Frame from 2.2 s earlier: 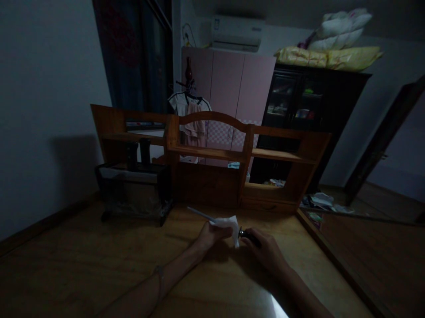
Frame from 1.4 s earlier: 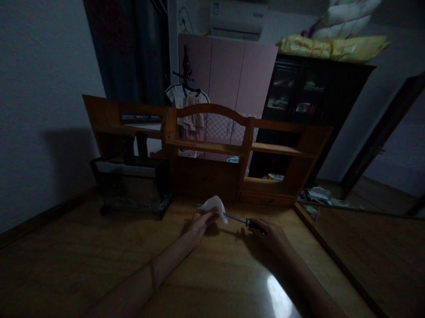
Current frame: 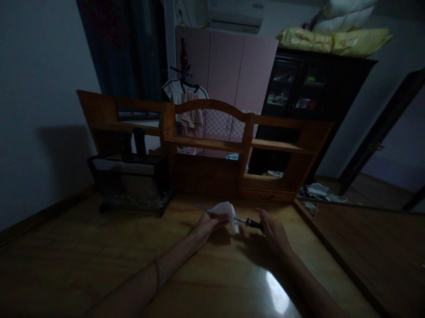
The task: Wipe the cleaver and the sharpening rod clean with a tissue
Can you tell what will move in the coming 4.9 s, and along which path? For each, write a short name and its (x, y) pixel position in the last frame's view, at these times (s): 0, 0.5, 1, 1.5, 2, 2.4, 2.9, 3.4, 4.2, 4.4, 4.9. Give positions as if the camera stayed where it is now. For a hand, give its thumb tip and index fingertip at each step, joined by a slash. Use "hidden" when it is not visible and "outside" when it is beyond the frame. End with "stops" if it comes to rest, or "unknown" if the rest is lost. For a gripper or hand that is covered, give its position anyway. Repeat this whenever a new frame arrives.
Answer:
white tissue: (225, 212) (225, 212) (224, 210) (216, 207) (222, 209) (224, 213) (222, 212) (227, 212) (223, 209) (223, 210) (226, 212)
left hand: (227, 216)/(225, 208) (228, 216)/(226, 210) (225, 214)/(224, 209) (214, 208)/(213, 205) (220, 210)/(218, 206) (224, 211)/(224, 208) (223, 212)/(223, 209) (229, 220)/(228, 214) (223, 208)/(223, 210) (223, 210)/(223, 209) (227, 215)/(231, 215)
right hand: (264, 217)/(255, 209) (255, 222)/(250, 224) (258, 218)/(255, 221) (265, 216)/(263, 218) (263, 217)/(261, 219) (260, 219)/(260, 227) (260, 219)/(259, 225) (249, 228)/(248, 229) (251, 227)/(250, 227) (249, 227)/(248, 226) (247, 227)/(246, 225)

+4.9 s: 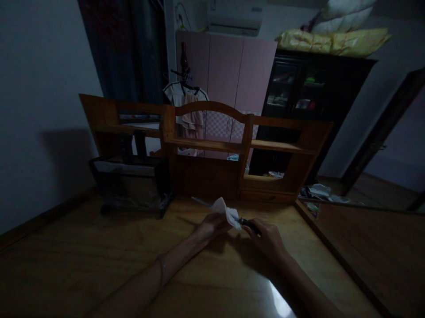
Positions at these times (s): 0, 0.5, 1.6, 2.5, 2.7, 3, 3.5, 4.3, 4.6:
sharpening rod with black handle: (230, 216) (233, 217) (232, 218) (227, 218) (227, 217) (226, 216) (226, 216) (235, 208) (236, 208)
white tissue: (226, 213) (220, 209) (227, 216) (226, 214) (225, 213) (224, 213) (221, 209) (210, 198) (207, 197)
left hand: (228, 216)/(231, 216) (222, 214)/(223, 211) (228, 219)/(229, 214) (231, 217)/(231, 214) (230, 217)/(229, 214) (229, 217)/(228, 213) (227, 213)/(226, 210) (217, 204)/(217, 201) (213, 203)/(212, 201)
right hand: (247, 228)/(246, 226) (251, 227)/(251, 226) (250, 228)/(251, 226) (246, 228)/(246, 225) (246, 230)/(245, 226) (247, 227)/(243, 227) (247, 226)/(243, 223) (261, 217)/(257, 212) (263, 218)/(258, 210)

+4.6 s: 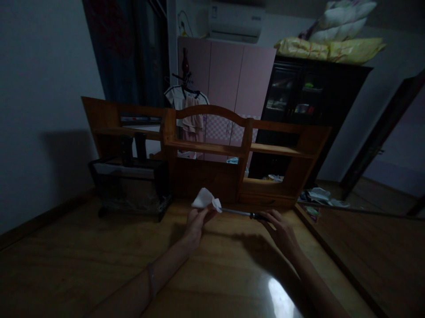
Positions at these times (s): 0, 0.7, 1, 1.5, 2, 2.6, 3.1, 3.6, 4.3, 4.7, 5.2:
sharpening rod with black handle: (236, 212) (233, 215) (232, 220) (230, 222) (239, 217) (230, 217) (225, 220) (229, 215) (225, 219) stops
white tissue: (207, 201) (208, 202) (220, 212) (226, 219) (211, 203) (217, 208) (225, 218) (206, 197) (225, 218) (225, 220) (226, 225)
left hand: (212, 206)/(211, 205) (214, 210)/(212, 203) (224, 217)/(224, 213) (232, 224)/(230, 222) (215, 208)/(214, 202) (221, 212)/(221, 209) (229, 222)/(229, 218) (208, 203)/(207, 200) (228, 221)/(227, 220) (232, 225)/(230, 221) (230, 225)/(231, 222)
right hand: (263, 222)/(258, 214) (254, 228)/(252, 219) (250, 231)/(247, 227) (251, 229)/(252, 238) (267, 223)/(266, 231) (251, 234)/(256, 240) (244, 236)/(248, 238) (248, 233)/(249, 232) (245, 237)/(247, 238) stops

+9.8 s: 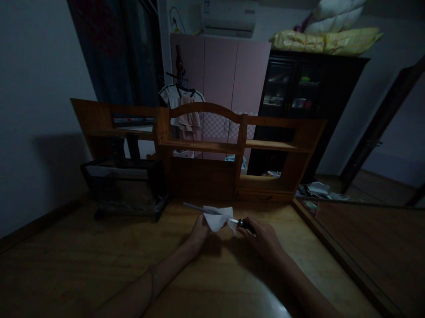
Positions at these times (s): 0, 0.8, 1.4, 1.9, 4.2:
white tissue: (218, 218) (218, 218) (210, 208) (203, 202) (212, 211)
left hand: (221, 219)/(222, 215) (222, 219)/(223, 215) (211, 211)/(210, 205) (205, 206)/(204, 203) (216, 216)/(214, 212)
right hand: (242, 229)/(243, 227) (243, 231)/(242, 224) (248, 225)/(244, 218) (249, 226)/(245, 217) (229, 213)/(221, 197)

